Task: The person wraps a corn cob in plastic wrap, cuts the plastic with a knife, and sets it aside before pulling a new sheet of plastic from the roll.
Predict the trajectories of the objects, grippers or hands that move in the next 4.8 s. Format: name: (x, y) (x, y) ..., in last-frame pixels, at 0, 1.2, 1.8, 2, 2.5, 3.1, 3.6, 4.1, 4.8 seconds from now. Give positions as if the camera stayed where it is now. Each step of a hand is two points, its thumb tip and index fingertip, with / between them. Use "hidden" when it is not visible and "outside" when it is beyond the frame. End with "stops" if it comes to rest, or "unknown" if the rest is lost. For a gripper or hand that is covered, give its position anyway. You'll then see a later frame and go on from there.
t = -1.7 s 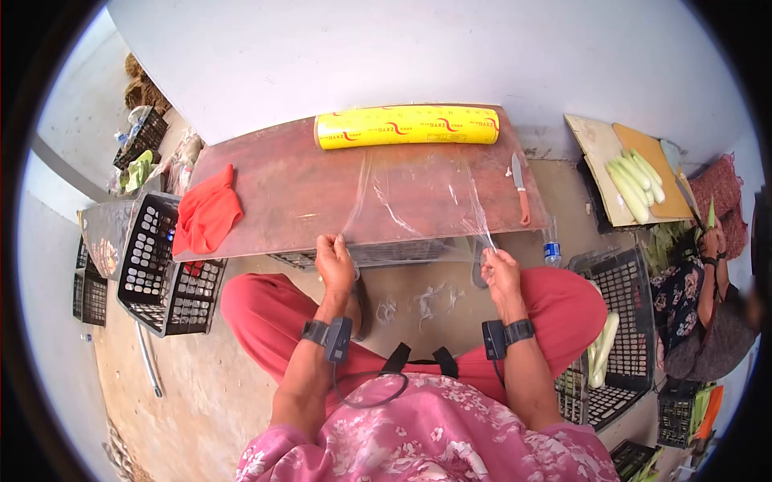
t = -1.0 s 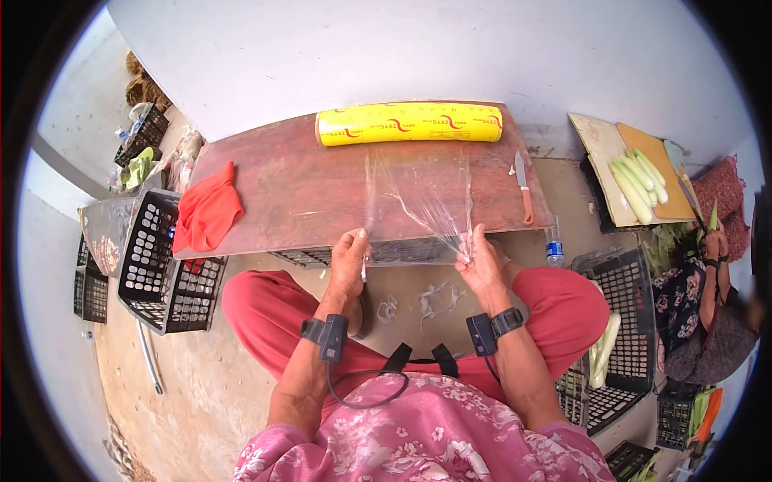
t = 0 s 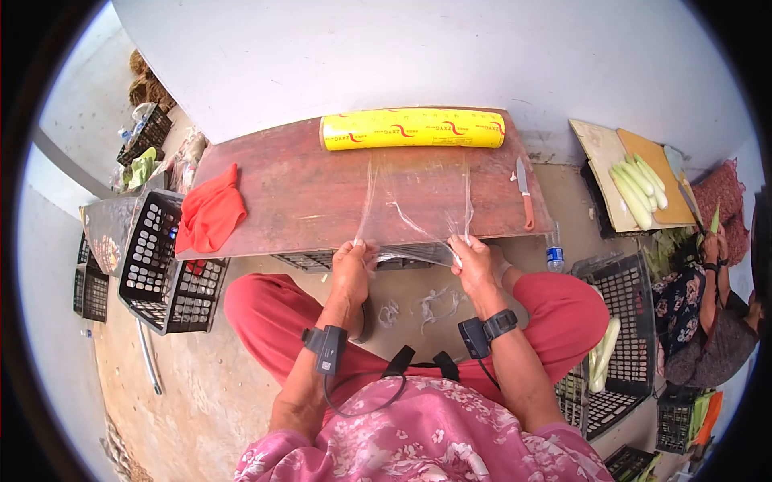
clear plastic wrap sheet: (417, 206) (418, 203) (417, 210) (417, 210) (420, 209) (425, 209) (430, 214) stops
left hand: (362, 240)/(367, 244) (382, 239)/(383, 247) (358, 253)/(362, 260) (355, 253)/(362, 261) (339, 254)/(346, 261) (331, 250)/(339, 257) (371, 260)/(369, 270) (378, 273)/(376, 279) (360, 261)/(363, 273)
right hand: (454, 236)/(452, 240) (456, 220)/(438, 210) (461, 251)/(459, 253) (471, 249)/(469, 250) (503, 249)/(498, 248) (517, 251)/(513, 251) (510, 246)/(503, 247) (510, 244)/(509, 246) (518, 244)/(513, 247)

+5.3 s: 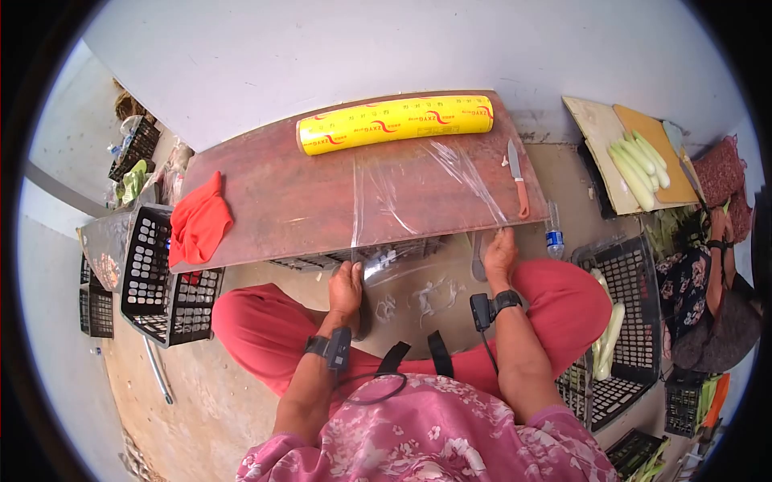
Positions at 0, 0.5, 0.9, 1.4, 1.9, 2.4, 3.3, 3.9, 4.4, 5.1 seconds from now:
clear plastic wrap sheet: (420, 207) (421, 208) (420, 212) (414, 209) (410, 220) (416, 214) (417, 219) (414, 221) (421, 220) (415, 224)
left hand: (357, 263)/(354, 271) (347, 262)/(355, 274) (354, 260)/(359, 273) (351, 263)/(358, 276) (352, 268)/(353, 281) (360, 292)/(350, 293) (359, 296)/(357, 297) (354, 288)/(355, 291) (367, 297)/(361, 296) (353, 280)/(356, 281)
right hand: (501, 229)/(501, 231) (507, 230)/(503, 239) (500, 235)/(500, 238) (498, 237)/(501, 244) (491, 251)/(489, 252) (515, 238)/(516, 242) (503, 250)/(512, 250) (499, 278)/(499, 277) (507, 256)/(503, 259) (495, 265)/(488, 267)

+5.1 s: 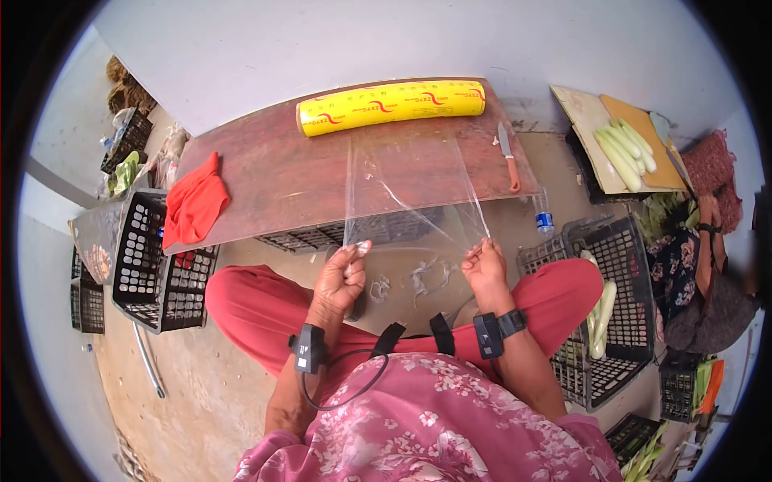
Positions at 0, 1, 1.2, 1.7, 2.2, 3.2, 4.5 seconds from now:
clear plastic wrap sheet: (411, 194) (416, 196) (415, 194) (414, 195) (413, 195) (408, 185) (395, 187)
left hand: (351, 247)/(355, 249) (388, 266)/(380, 265) (387, 267)/(381, 269) (380, 267)/(374, 268) (357, 250)/(356, 254) (325, 226)/(328, 237) (321, 243)/(326, 250)
right hand: (488, 237)/(482, 239) (491, 232)/(488, 235) (489, 234)/(488, 235) (484, 245)/(487, 244) (493, 242)/(493, 245) (513, 203)/(512, 204) (503, 193)/(502, 185)

